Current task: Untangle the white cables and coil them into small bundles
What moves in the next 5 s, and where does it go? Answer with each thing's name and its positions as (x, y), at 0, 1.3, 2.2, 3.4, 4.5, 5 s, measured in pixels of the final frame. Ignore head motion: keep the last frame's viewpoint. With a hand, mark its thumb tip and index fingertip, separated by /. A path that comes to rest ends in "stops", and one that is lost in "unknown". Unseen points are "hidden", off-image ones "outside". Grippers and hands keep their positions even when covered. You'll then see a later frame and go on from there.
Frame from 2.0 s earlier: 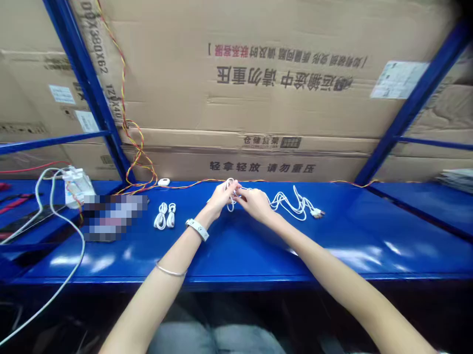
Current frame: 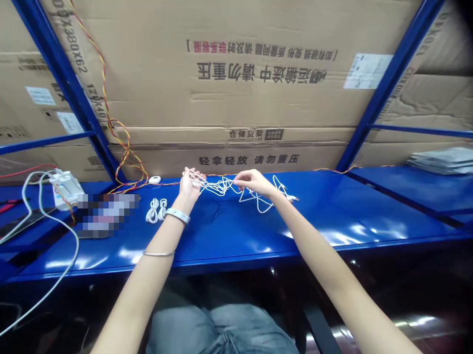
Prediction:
white cable: (207, 184) (213, 185) (223, 185) (230, 188) (206, 164) (206, 163)
left hand: (188, 163)/(194, 169) (201, 163)/(205, 170) (231, 173)/(232, 178) (241, 191)/(239, 194) (208, 166)/(209, 175) (209, 166)/(209, 174)
right hand: (234, 183)/(235, 187) (233, 193)/(236, 194) (225, 182)/(230, 181) (228, 180)/(231, 184) (224, 200)/(223, 203) (232, 205)/(231, 208)

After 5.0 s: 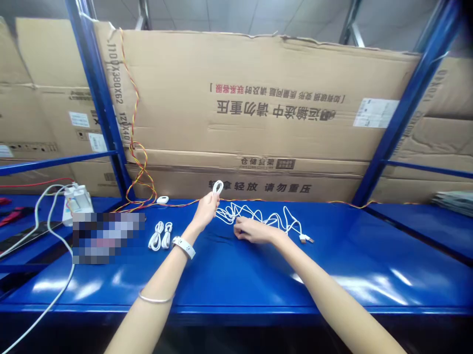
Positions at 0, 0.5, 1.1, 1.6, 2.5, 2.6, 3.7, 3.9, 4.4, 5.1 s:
white cable: (217, 189) (224, 196) (237, 200) (238, 201) (240, 200) (239, 200) (241, 209) (241, 210) (238, 206) (238, 214)
black twist tie: (231, 232) (241, 210) (237, 208) (238, 207) (239, 208) (238, 208) hidden hidden hidden hidden
left hand: (220, 192)/(219, 201) (227, 197)/(225, 207) (241, 202)/(240, 212) (241, 203)/(238, 214) (241, 203)/(237, 213) (240, 202)/(237, 213) (236, 217)/(237, 218) (236, 216)/(235, 216) (236, 211)/(235, 211) (239, 219)/(238, 212)
right hand: (241, 235)/(240, 239) (241, 210)/(245, 215) (238, 206)/(238, 213) (237, 207)/(238, 214) (242, 208)/(239, 212) (241, 209)/(237, 212) (244, 217)/(244, 225) (242, 217)/(244, 225) (240, 208)/(241, 208) (238, 217)/(239, 215)

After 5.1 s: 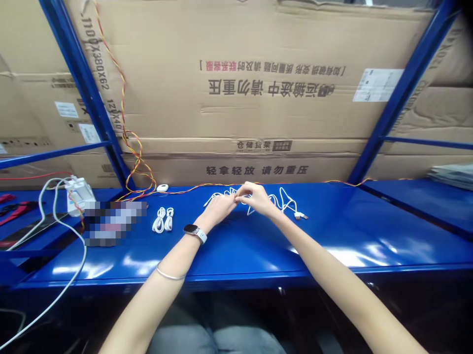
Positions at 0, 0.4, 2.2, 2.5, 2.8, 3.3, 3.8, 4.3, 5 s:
white cable: (236, 197) (236, 198) (183, 190) (183, 199) (182, 212) stops
left hand: (237, 202)/(236, 195) (240, 202)/(237, 196) (185, 191)/(182, 199) unknown
right hand: (235, 199)/(237, 197) (236, 200)/(240, 198) (245, 201)/(245, 198) (245, 204)/(245, 200) (249, 204)/(250, 200) (252, 205)/(254, 199) (251, 207)/(254, 200) (240, 200)/(236, 196) (234, 190)/(236, 192)

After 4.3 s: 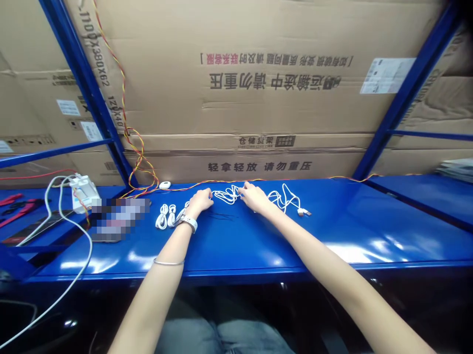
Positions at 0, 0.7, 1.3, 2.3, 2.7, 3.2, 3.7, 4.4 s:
white cable: (234, 195) (236, 192) (228, 192) (227, 202) (226, 202) (231, 191) (227, 193) (228, 195)
left hand: (209, 202)/(212, 198) (224, 194)/(225, 180) (216, 182)/(216, 168) (216, 206)/(215, 203) (218, 200)/(216, 204) (227, 183)/(230, 176) (213, 169)/(220, 178) (216, 171)/(216, 180)
right hand: (243, 196)/(239, 192) (237, 186)/(238, 188) (238, 197)/(237, 199) (231, 203)/(231, 199) (228, 206)/(228, 206) (231, 185)/(231, 188) (228, 197)/(229, 189) (245, 193)/(245, 197)

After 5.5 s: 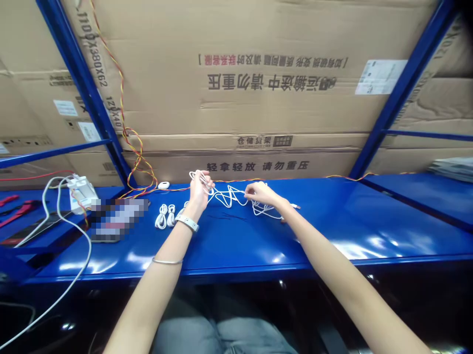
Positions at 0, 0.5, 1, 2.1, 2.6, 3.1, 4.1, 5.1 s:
white cable: (210, 188) (204, 184) (232, 192) (199, 179) (208, 179) (208, 180) (228, 188) (230, 194)
white cable: (265, 206) (262, 204) (256, 206) (260, 194) (272, 192) stops
left hand: (200, 168)/(206, 174) (196, 166)/(204, 171) (242, 190)/(239, 191) (193, 167)/(200, 170) (203, 164)/(212, 167) (211, 167)/(211, 167) (242, 189)/(240, 181) (242, 201)/(240, 201)
right hand: (245, 195)/(247, 198) (254, 195)/(254, 197) (239, 186)/(240, 188) (286, 185)/(286, 182) (234, 190)/(230, 185) (225, 204)/(232, 209) (238, 181)/(241, 182) (236, 190)/(236, 189)

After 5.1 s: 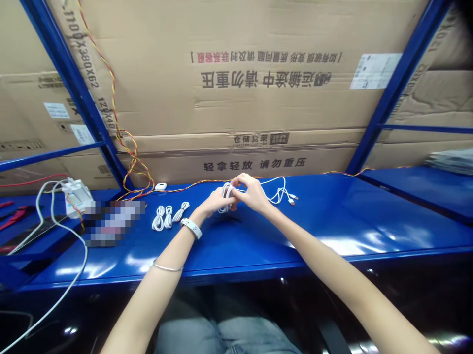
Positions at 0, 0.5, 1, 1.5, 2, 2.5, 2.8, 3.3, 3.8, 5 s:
white cable: (227, 194) (229, 194) (230, 193) (233, 190) (238, 190) (205, 169) (197, 170) (219, 179) (232, 183) (237, 182)
black twist tie: hidden hidden hidden hidden hidden (222, 217) (224, 216) (233, 190) stops
left hand: (239, 200)/(237, 200) (231, 204)/(228, 210) (236, 200)/(232, 204) (240, 188)/(240, 200) (241, 190)/(244, 198) (207, 171)/(209, 177) (201, 171)/(203, 176) (222, 179)/(221, 186) (235, 183)/(231, 192) (237, 186)/(236, 193)
right hand: (233, 189)/(233, 188) (229, 199)/(229, 194) (229, 185)/(234, 194) (234, 180)/(237, 188) (237, 180)/(243, 183) (224, 217)/(227, 214) (226, 218)/(228, 219) (233, 186)/(235, 192) (230, 187)/(234, 191) (238, 187)/(236, 188)

